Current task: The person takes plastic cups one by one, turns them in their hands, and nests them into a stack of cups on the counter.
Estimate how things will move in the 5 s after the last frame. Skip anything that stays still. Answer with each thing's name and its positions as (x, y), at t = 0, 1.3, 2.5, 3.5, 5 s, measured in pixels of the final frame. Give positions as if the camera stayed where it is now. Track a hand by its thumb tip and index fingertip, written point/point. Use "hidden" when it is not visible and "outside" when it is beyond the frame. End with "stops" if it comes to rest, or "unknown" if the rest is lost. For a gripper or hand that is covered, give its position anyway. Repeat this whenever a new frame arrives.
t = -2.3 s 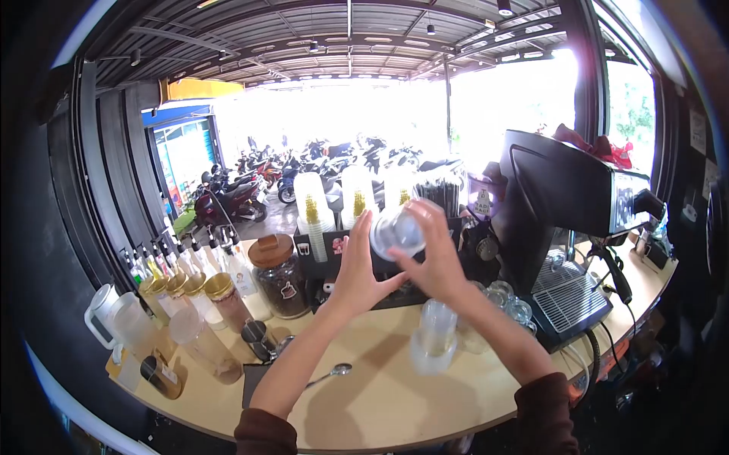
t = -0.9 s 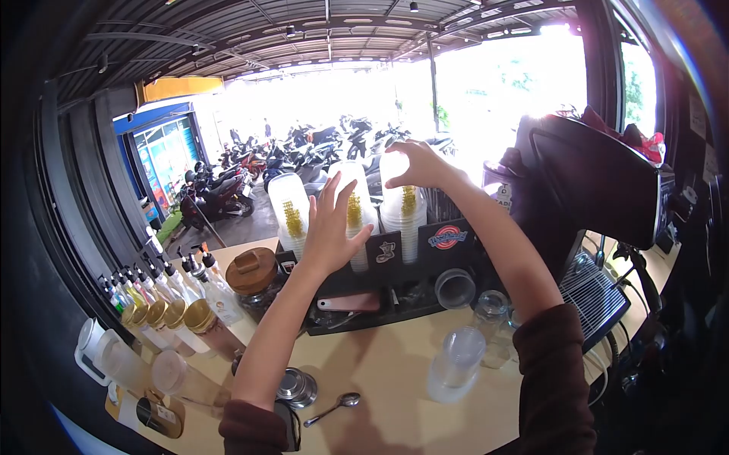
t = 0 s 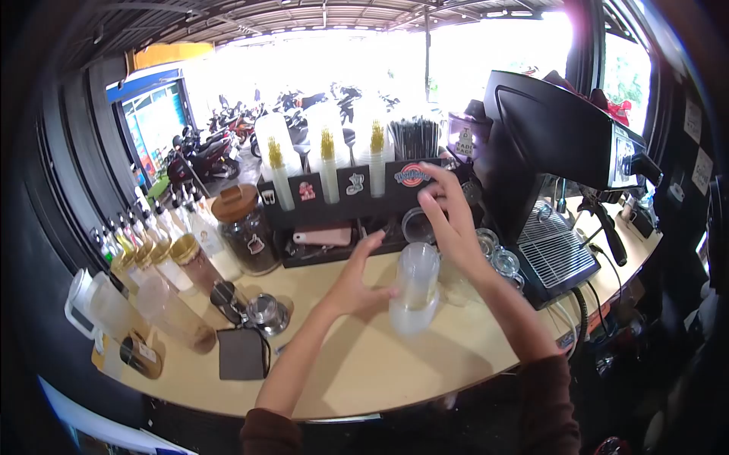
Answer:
clear plastic cup with yellow logo: (417, 276) (415, 272) (344, 303) (367, 307) (295, 247)
left hand: (398, 292)/(380, 234) (427, 311)/(402, 279) (337, 326)/(303, 285) (362, 334)/(333, 292) (323, 277)/(280, 216)
right hand: (418, 202)/(425, 170) (405, 317)/(429, 272) (397, 317)/(376, 293) (422, 318)/(400, 302) (290, 279)/(278, 213)

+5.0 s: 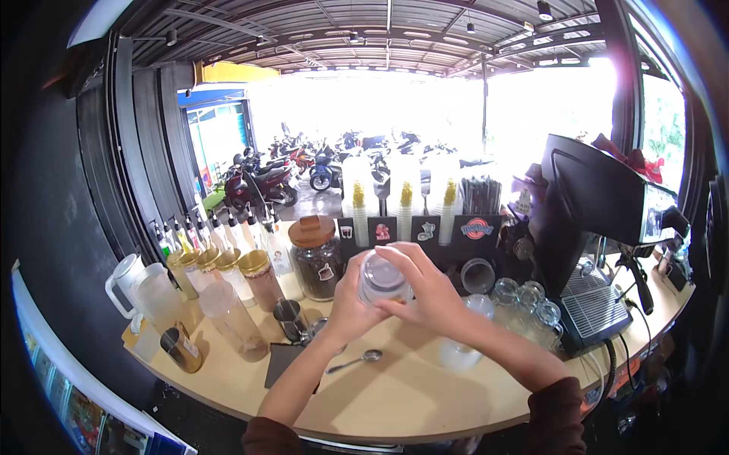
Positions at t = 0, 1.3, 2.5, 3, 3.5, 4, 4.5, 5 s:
clear plastic cup with yellow logo: (385, 279) (356, 179) stops
clear plastic cup with yellow logo: (473, 318) (473, 318) (467, 320) (469, 298) (425, 323) (424, 336) stops
left hand: (405, 306)/(374, 251) (371, 256)/(358, 220) (470, 358)/(456, 323) (475, 363)/(459, 323) (423, 347)/(396, 300) (409, 347)/(397, 318) (419, 348)/(407, 320) (410, 342)/(407, 320)
right hand: (381, 303)/(384, 248) (358, 193)/(364, 152) (458, 360)/(480, 314) (470, 337)/(492, 285) (468, 349)/(476, 300) (474, 358)/(453, 346) (485, 335)/(461, 326) (477, 334)/(457, 324)

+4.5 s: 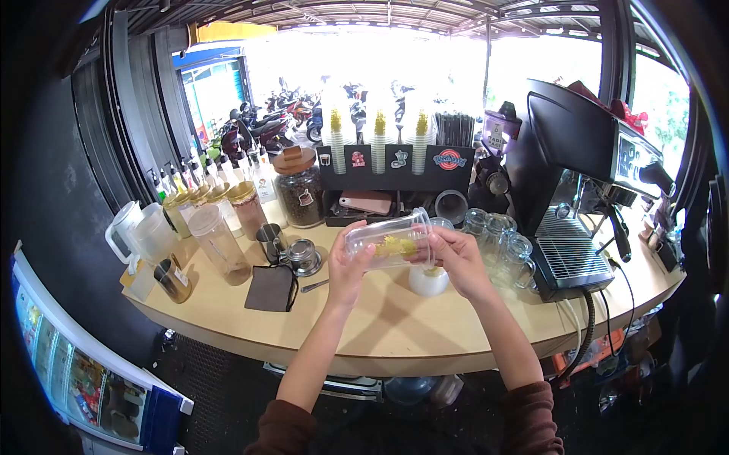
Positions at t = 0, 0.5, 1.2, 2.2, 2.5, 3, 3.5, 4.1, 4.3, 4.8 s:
clear plastic cup with yellow logo: (388, 241) (385, 241) (376, 237) (381, 112) (379, 80) (380, 107) stops
left hand: (370, 245)/(364, 222) (363, 239)/(365, 223) (351, 234)/(355, 219) (369, 156)/(346, 117) (367, 176)/(357, 142) (366, 181)/(359, 142) (377, 177)/(364, 143) (441, 291)/(419, 245) (446, 285)/(434, 250) (442, 284)/(426, 255)
right hand: (432, 232)/(411, 226) (425, 232)/(409, 226) (411, 226)/(399, 219) (374, 124)/(393, 86) (369, 78)/(386, 54) (368, 105)/(375, 85) (376, 99)/(403, 79) (436, 275)/(461, 246) (425, 283)/(456, 244) (421, 280)/(448, 242)

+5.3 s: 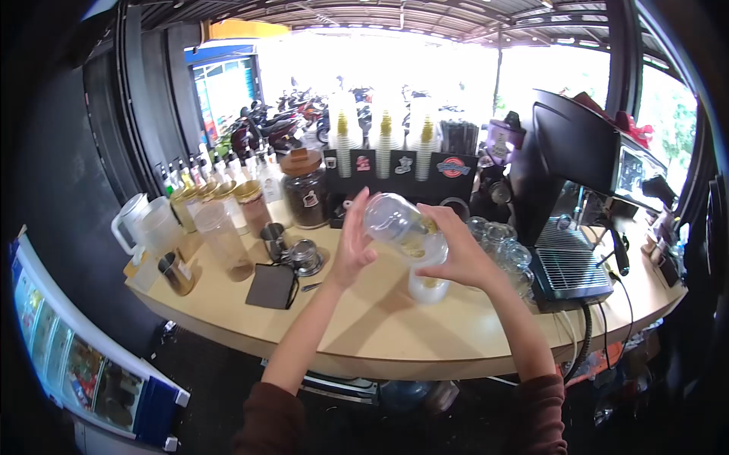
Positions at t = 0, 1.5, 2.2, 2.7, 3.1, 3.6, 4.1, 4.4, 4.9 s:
clear plastic cup with yellow logo: (404, 229) (329, 225) (351, 221) (362, 199) (388, 93) (422, 90) (425, 115) stops
left hand: (380, 252)/(366, 193) (319, 241)/(324, 210) (340, 234)/(342, 204) (363, 200)/(355, 179) (397, 100)/(373, 70) (430, 97)/(420, 68) (433, 119)/(423, 93) (432, 119)/(414, 87) (421, 239)/(419, 196)
right hand: (425, 270)/(422, 208) (354, 216)/(347, 217) (379, 212)/(372, 212) (390, 216)/(382, 212) (439, 156)/(440, 138) (443, 139)/(443, 129) (446, 138)/(444, 129) (446, 141)/(445, 128) (457, 230)/(463, 207)

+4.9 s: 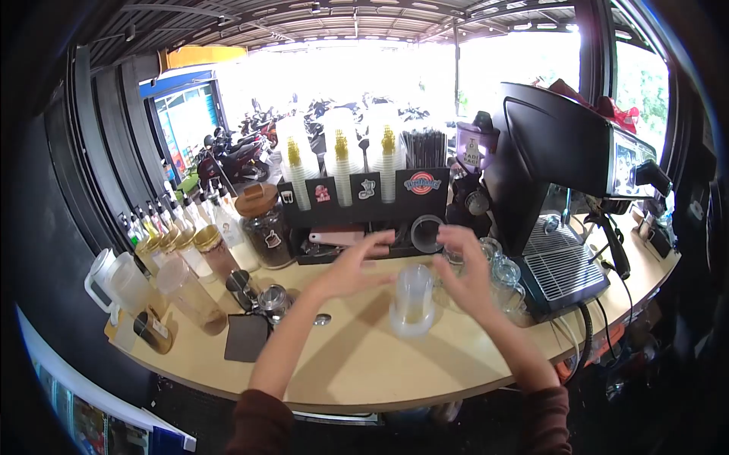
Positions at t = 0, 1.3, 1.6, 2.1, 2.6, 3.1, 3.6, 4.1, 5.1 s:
clear plastic cup with yellow logo: (413, 293) (415, 262) (384, 279) (319, 289) (303, 278) (300, 267) (272, 237) (278, 113) (291, 141)
left hand: (394, 281)/(386, 229) (421, 332)/(405, 293) (357, 306)/(351, 272) (318, 323)/(295, 277) (302, 317)/(280, 262) (295, 305)/(273, 250) (277, 246)/(257, 213) (289, 203)/(269, 171) (294, 217)/(276, 180)
right hand: (434, 266)/(439, 240) (409, 304)/(437, 258) (410, 305)/(417, 261) (360, 294)/(365, 260) (334, 265)/(320, 264) (328, 258)/(318, 256) (304, 250)/(320, 211) (267, 120)/(273, 84) (274, 144)/(291, 104)

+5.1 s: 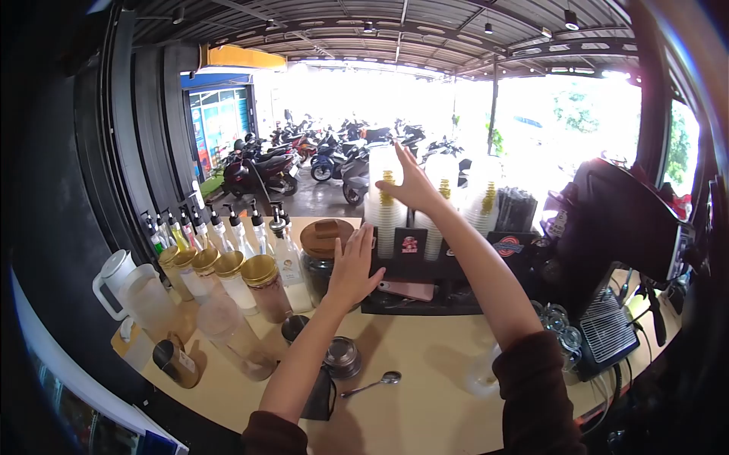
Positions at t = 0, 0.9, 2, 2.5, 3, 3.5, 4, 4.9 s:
clear plastic cup with yellow logo: (487, 370) (494, 363) (508, 331) (504, 364) (470, 372) (437, 348) (441, 352) (454, 347)
left hand: (382, 270)/(370, 227) (483, 405)/(472, 358) (484, 389)/(470, 353) (506, 406)/(482, 333) (463, 398)/(443, 355) (409, 363)/(400, 327) (415, 372)/(403, 322) (458, 356)/(424, 320)
right hand: (375, 183)/(397, 139) (491, 395)/(518, 349) (490, 369)/(514, 326) (515, 377)/(532, 333) (517, 360)/(493, 349) (483, 367)/(466, 346) (493, 358)/(473, 340) (487, 381)/(480, 357)

